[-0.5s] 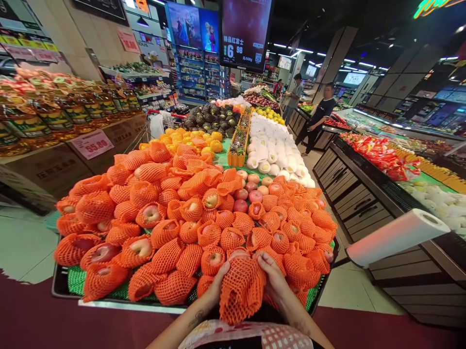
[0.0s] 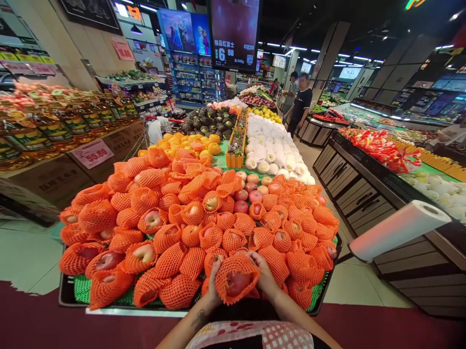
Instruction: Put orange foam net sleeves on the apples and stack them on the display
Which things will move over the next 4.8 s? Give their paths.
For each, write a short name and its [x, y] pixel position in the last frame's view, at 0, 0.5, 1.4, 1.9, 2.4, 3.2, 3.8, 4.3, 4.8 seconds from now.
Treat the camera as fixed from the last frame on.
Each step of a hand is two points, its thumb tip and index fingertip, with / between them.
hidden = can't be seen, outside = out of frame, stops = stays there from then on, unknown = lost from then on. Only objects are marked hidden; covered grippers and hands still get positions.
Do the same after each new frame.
orange foam net sleeve: [237, 278] [251, 274] [255, 269] [242, 289] stops
red apple: [237, 281] [251, 274] [254, 269] [242, 289] stops
orange foam net sleeve: hidden hidden hidden [313, 197] [308, 198] [272, 237] [279, 248] [285, 257] [301, 265]
red apple: [241, 207] [241, 207] [241, 207] [241, 207] [241, 207] [241, 207] [245, 204] [232, 198] [244, 222]

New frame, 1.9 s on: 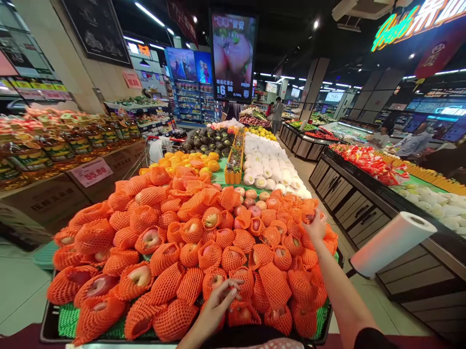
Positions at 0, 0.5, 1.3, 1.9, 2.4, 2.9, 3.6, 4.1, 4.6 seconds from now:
orange foam net sleeve: [309, 210] [304, 211] [271, 252] [278, 264] [284, 273] [301, 281] [294, 299] [271, 300] [250, 258]
red apple: [240, 211] [240, 211] [240, 211] [244, 215] [228, 211] [241, 237] [251, 259] [248, 258] hidden
left hand: [236, 288]/[238, 293] [236, 277]/[240, 282] [239, 234]/[240, 230] [246, 228]/[242, 212] [224, 205]/[238, 210] [248, 238]/[246, 229] [252, 249]/[249, 250] [256, 283]/[254, 289] [244, 254]/[242, 263]
right hand: [301, 221]/[314, 210] [291, 208]/[297, 203] [279, 251]/[277, 252] unknown

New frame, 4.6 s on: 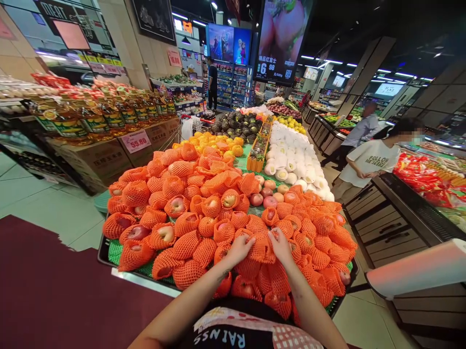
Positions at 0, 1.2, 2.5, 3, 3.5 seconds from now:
orange foam net sleeve: [261, 244] [262, 265] [255, 260] [262, 266] [260, 262]
red apple: hidden [264, 250] [255, 259] [263, 269] [261, 260]
left hand: [255, 239]/[253, 247] [258, 251]/[258, 247] [245, 242]/[249, 244] [254, 246]/[251, 256] [259, 284]/[262, 242]
right hand: [268, 232]/[269, 236] [276, 248]/[273, 248] [262, 270]/[261, 246] [268, 272]/[266, 270] [274, 263]/[260, 255]

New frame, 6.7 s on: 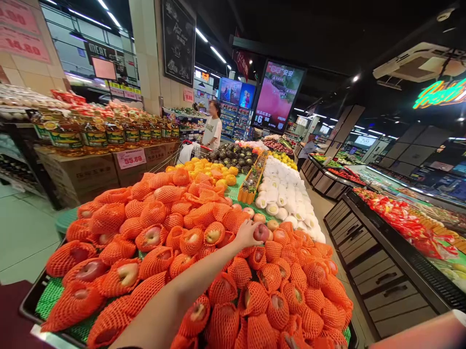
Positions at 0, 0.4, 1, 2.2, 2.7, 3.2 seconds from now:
red apple: [261, 233] [242, 298] [241, 295] stops
orange foam net sleeve: hidden hidden [221, 218] outside [244, 330] [242, 291]
left hand: [262, 246]/[261, 226] [239, 320]/[249, 283] [232, 227]/[229, 222] outside [229, 302]/[232, 312] [237, 278]/[235, 285]

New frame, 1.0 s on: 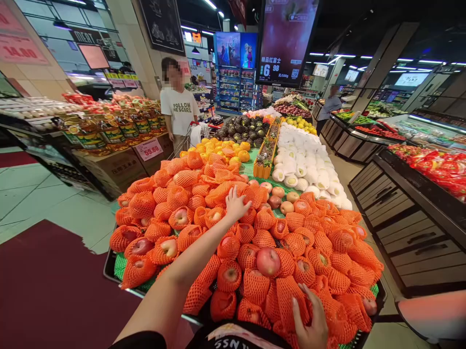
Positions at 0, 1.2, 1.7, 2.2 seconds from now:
orange foam net sleeve: [239, 196] [274, 342] [273, 291] [268, 259]
left hand: [251, 203]/[248, 199] [266, 331]/[271, 332] [257, 269]/[260, 276] [262, 247]/[261, 254]
right hand: [295, 302]/[300, 287] [279, 326]/[270, 308] [295, 289]/[291, 283] [277, 256]/[281, 259]

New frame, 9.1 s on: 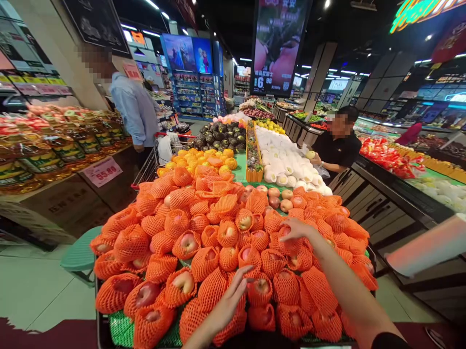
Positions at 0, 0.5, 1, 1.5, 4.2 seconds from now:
orange foam net sleeve: [256, 202] [256, 202] [262, 199] [263, 246] [297, 267]
red apple: [274, 203] [279, 199] [284, 196] [274, 257] [300, 271]

